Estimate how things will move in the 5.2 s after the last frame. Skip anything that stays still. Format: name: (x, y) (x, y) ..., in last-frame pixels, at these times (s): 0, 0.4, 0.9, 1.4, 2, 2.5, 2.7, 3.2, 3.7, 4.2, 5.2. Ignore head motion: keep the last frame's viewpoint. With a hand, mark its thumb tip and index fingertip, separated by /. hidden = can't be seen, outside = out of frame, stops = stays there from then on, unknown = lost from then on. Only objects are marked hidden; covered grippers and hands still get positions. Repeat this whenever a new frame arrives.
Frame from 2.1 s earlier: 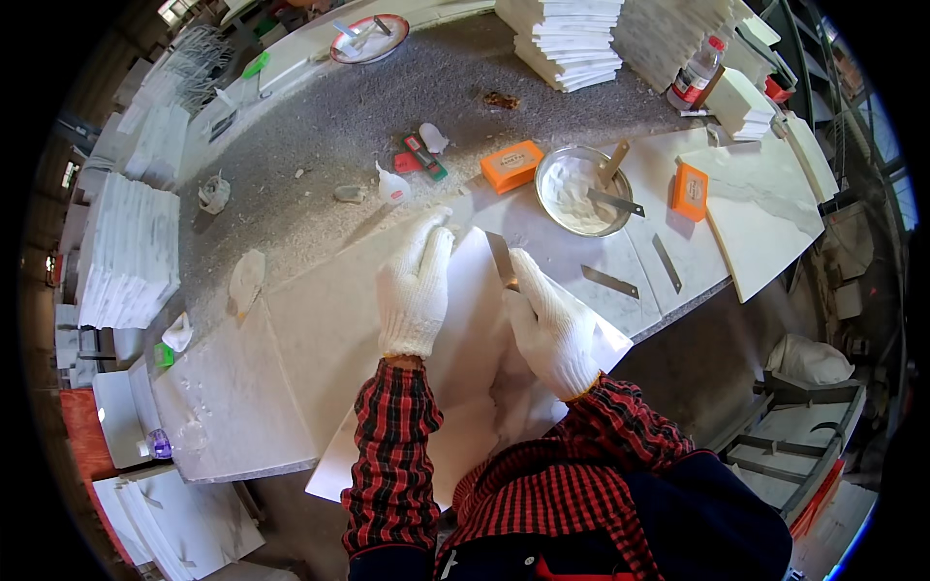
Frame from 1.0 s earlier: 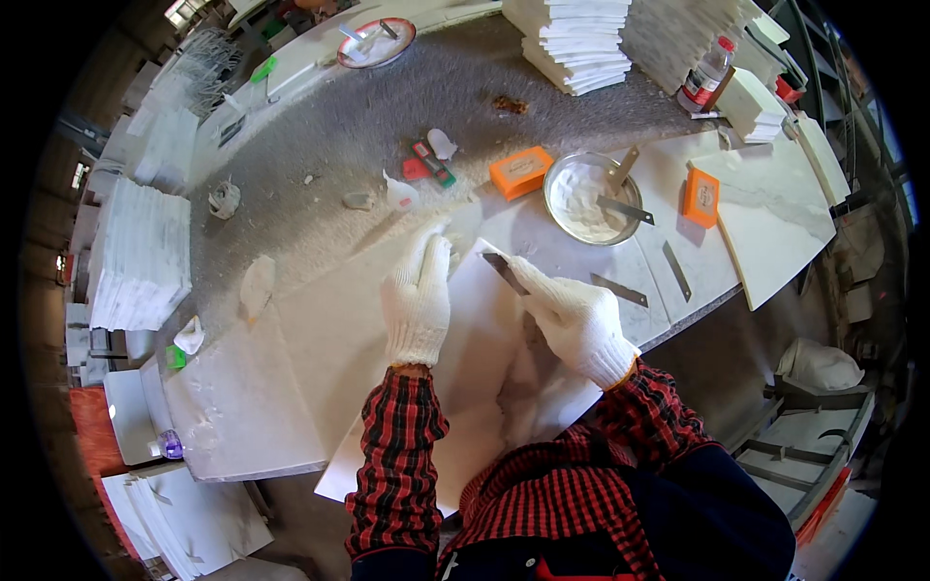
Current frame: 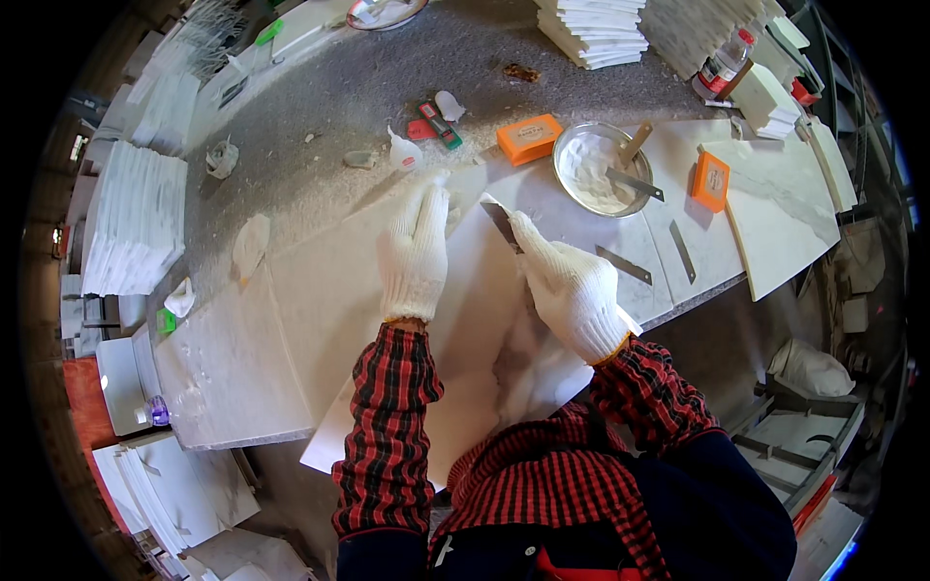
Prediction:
large white marble tile: (472, 346) (472, 345) (469, 343) (468, 343) (470, 342) (464, 356) (461, 359) (461, 363) (458, 366) (458, 365) (451, 362)
steel utility blade: (503, 228) (502, 228) (514, 231) (460, 194) (519, 250) (514, 243) (511, 242) (500, 244) (495, 249) (499, 256) (611, 189)
left hand: (433, 193)/(442, 179) (435, 189)/(439, 172) (435, 189)/(437, 175) (455, 197)/(446, 184) (440, 190)/(434, 175) (407, 255)/(404, 249) (412, 258)/(410, 263) (420, 253)/(417, 267) (423, 253)/(418, 269) (423, 254)/(419, 269) (389, 284)/(371, 266)
right hand: (530, 262)/(520, 215) (530, 261)/(516, 216) (539, 267)/(527, 222) (484, 232)/(475, 185) (540, 281)/(537, 246) (528, 272)/(523, 226) (525, 272)/(518, 224) (516, 264)/(506, 223) (503, 280)/(500, 241) (516, 285)/(514, 244) (535, 274)/(551, 225)

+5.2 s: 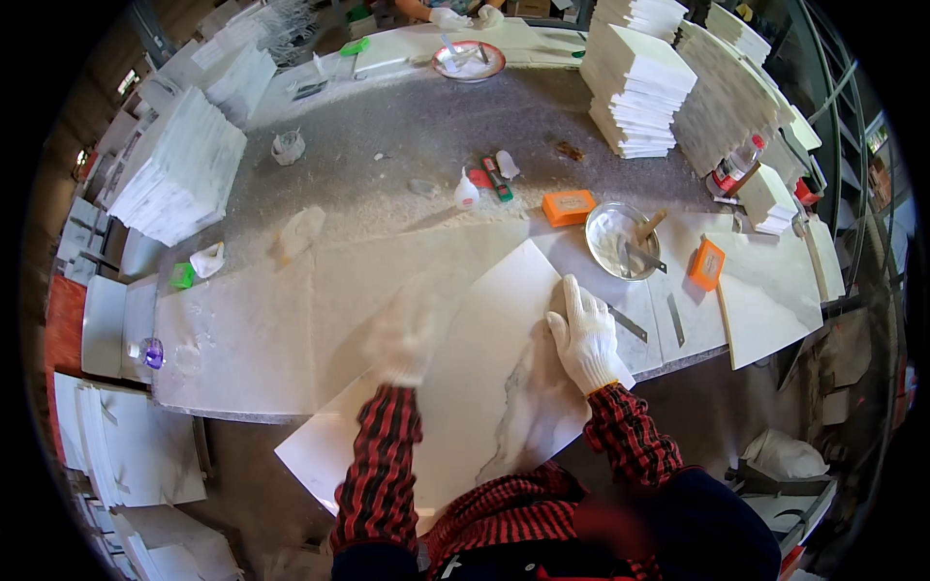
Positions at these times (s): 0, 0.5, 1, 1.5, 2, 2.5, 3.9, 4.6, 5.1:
large white marble tile: (465, 381) (448, 389) (419, 368) (429, 381) (420, 379) (405, 385) (381, 403) stops
green and red blade case: (497, 179) (497, 179) (497, 179) (497, 179) (511, 170) (482, 311) (390, 390) (395, 385) (408, 388)
small green case cap: hidden hidden hidden hidden hidden hidden (437, 256) (389, 274) (389, 274)
left hand: (425, 302)/(411, 283) (312, 472)/(332, 469) (266, 430)/(290, 437) (270, 433)/(269, 435) (292, 445)/(271, 444) (268, 436)/(260, 434) (401, 404)/(392, 387) (407, 398)/(403, 380) (417, 406)/(418, 389)
right hand: (551, 318)/(572, 278) (555, 307)/(570, 270) (537, 303)/(554, 274) (502, 193)/(512, 177) (528, 191)/(535, 203) (517, 320)/(508, 310) (446, 255)/(440, 246) (391, 356)/(397, 353) (396, 337)/(403, 329)

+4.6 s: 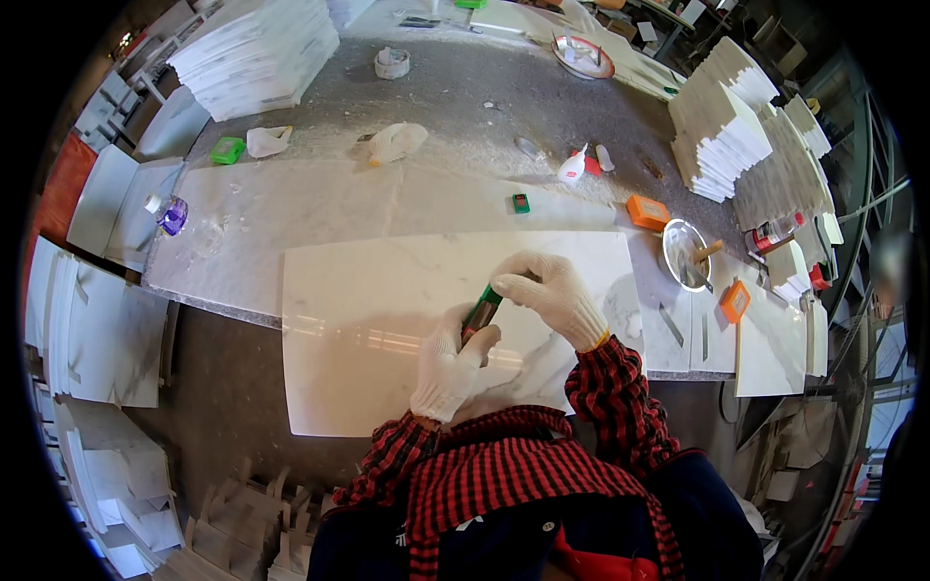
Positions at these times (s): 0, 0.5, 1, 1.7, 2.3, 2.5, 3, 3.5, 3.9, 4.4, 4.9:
green and red blade case: (480, 315) (491, 323) (495, 327) (499, 329) (496, 324) (500, 326) (511, 330) (519, 333) (505, 323) (490, 319) (495, 319)
shiny steel utility blade: hidden (514, 287) (524, 286) (537, 286) (539, 275) (545, 277) (560, 276) (569, 255) (556, 234) (573, 266) (569, 252)
left hand: (493, 331)/(483, 314) (500, 342)/(495, 327) (504, 344)/(498, 325) (508, 348)/(504, 323) (503, 346)/(499, 315) (508, 346)/(506, 316) (517, 349)/(516, 319) (526, 354)/(528, 327) (514, 345)/(515, 322) (500, 340)/(498, 310) (503, 340)/(501, 310)
right hand: (500, 281)/(498, 282) (518, 263)/(520, 259) (530, 259)/(534, 261) (546, 237)/(546, 240) (555, 238)/(552, 242) (553, 236)/(558, 247) (570, 225)/(575, 244) (598, 200)/(597, 219) (599, 221)/(591, 202) (601, 222)/(593, 208) (599, 211)/(591, 199)

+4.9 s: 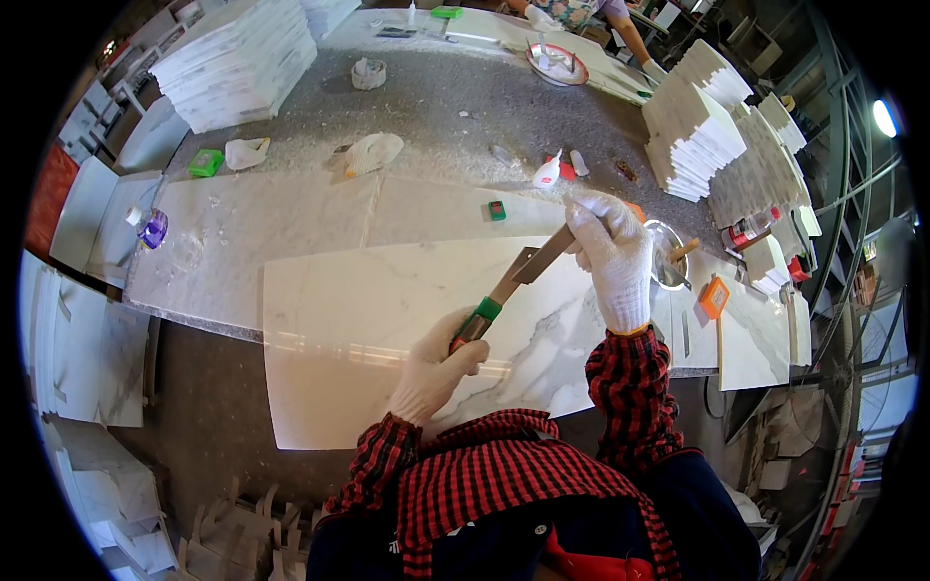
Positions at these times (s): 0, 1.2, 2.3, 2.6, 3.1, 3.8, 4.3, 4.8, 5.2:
green and red blade case: (474, 325) (497, 320) (497, 333) (508, 331) (539, 333) (466, 321) (490, 298) (507, 305) (520, 316)
small green case cap: (497, 211) (497, 211) (497, 211) (497, 211) (497, 211) (523, 229) (546, 246) (557, 272) (561, 290)
shiny steel utility blade: (545, 256) (501, 258) (599, 318) stops
left hand: (483, 346)/(479, 317) (504, 341)/(497, 309) (509, 353)/(501, 328) (524, 351)/(513, 331) (553, 350)/(540, 331) (485, 337)/(468, 315) (506, 310)/(495, 289) (520, 318)/(509, 292) (532, 329)/(521, 307)
right hand: (573, 213)/(565, 202) (543, 240)/(539, 208) (607, 358)/(612, 348) (647, 335)/(650, 335) (658, 311)/(656, 302) (486, 210)/(495, 201) (553, 245)/(540, 240) (563, 266)/(547, 257) (563, 278)/(553, 271)

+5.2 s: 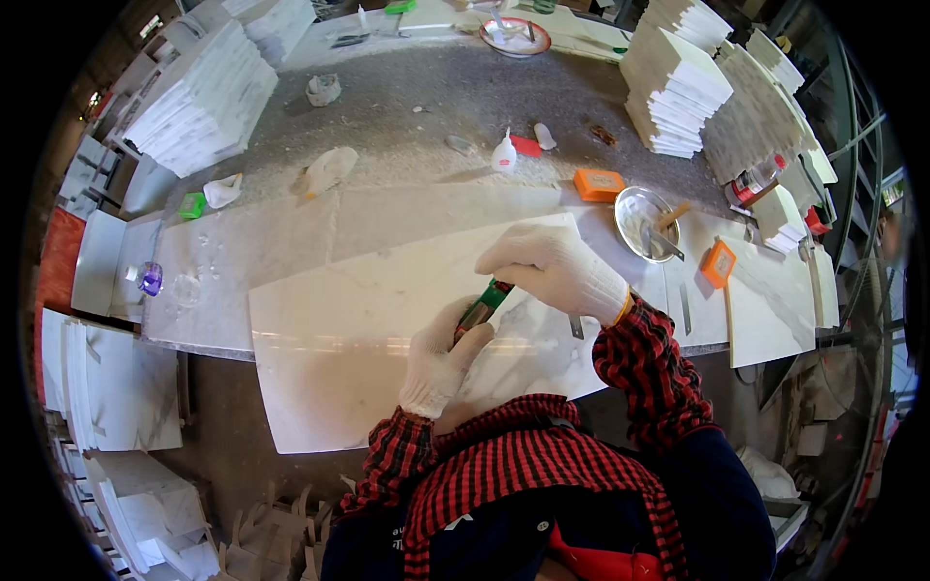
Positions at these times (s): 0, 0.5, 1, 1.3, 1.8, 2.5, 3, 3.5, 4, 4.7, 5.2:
green and red blade case: (477, 314) (483, 320) (499, 325) (498, 327) (506, 335) (479, 314) (556, 182) (558, 190) stops
small green case cap: (500, 288) (511, 298) (530, 305) (529, 308) hidden hidden hidden hidden hidden hidden hidden
brownish utility blade: (671, 216) (671, 216) (671, 216) (671, 216) (671, 216) (671, 216) (671, 216) (671, 216) (671, 216) (663, 218) (687, 293)
dark steel utility blade: (666, 244) (666, 244) (666, 244) (666, 244) (666, 244) (666, 244) (666, 244) (650, 236) (650, 230) (670, 270) (682, 298)
left hand: (485, 328)/(478, 304) (485, 339)/(486, 322) (496, 345)/(494, 328) (496, 346)/(496, 333) (507, 350)/(505, 339) (481, 315)/(474, 295) (356, 346)/(359, 317) (296, 371)/(270, 362) (287, 381)/(261, 376) (286, 382)/(261, 379) (294, 381)/(277, 381)
right hand: (502, 273)/(491, 268) (511, 288)/(497, 284) (528, 293)/(515, 288) (527, 296)/(515, 290) (520, 293)/(507, 282) (496, 282)/(489, 268) (563, 186)/(566, 186) (637, 248)/(665, 248) (659, 244)/(666, 248) (678, 205)/(676, 206) (700, 309)/(696, 310)

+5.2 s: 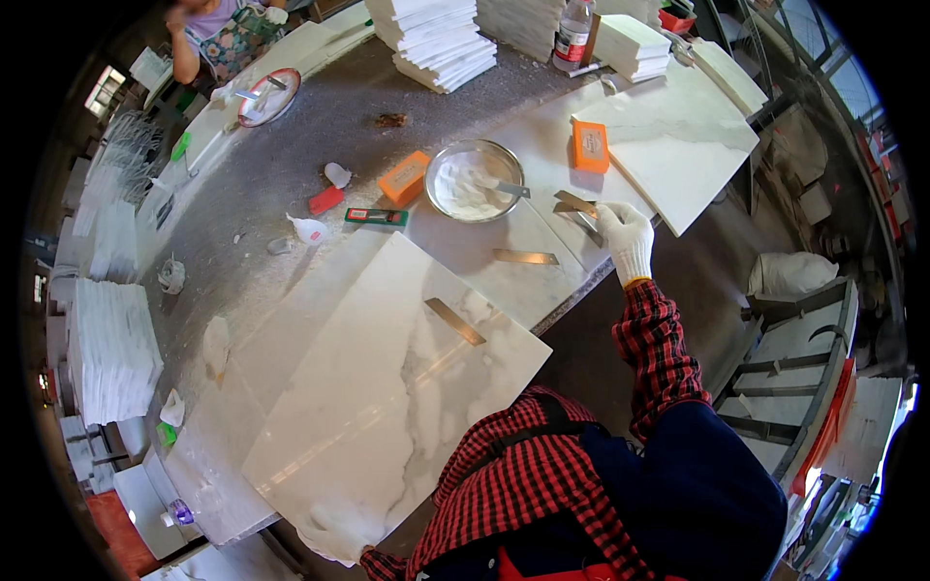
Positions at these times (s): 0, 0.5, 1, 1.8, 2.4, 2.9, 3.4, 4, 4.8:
shiny steel utility blade: (455, 321) (455, 321) (455, 321) (464, 296) (437, 273) (421, 247) (408, 241) stops
brownish utility blade: (575, 200) (580, 219) hidden hidden hidden hidden hidden hidden hidden
dark steel utility blade: (573, 209) (591, 216) hidden hidden hidden hidden hidden hidden hidden
grey steel utility blade: (526, 257) (516, 254) (543, 225) hidden hidden hidden hidden hidden hidden
left hand: (317, 512)/(310, 518) (314, 513)/(305, 518) (314, 529)/(304, 534) (319, 525)/(319, 523) (261, 464)/(249, 461) (291, 361)/(293, 366) stops
right hand: (600, 206)/(599, 206) (536, 270)/(533, 260) (551, 261)/(555, 241) (491, 301)/(491, 288) (457, 293)/(454, 264) (430, 270)/(432, 232) (416, 264)/(421, 226) (424, 266)/(419, 226) (420, 273)/(418, 228)

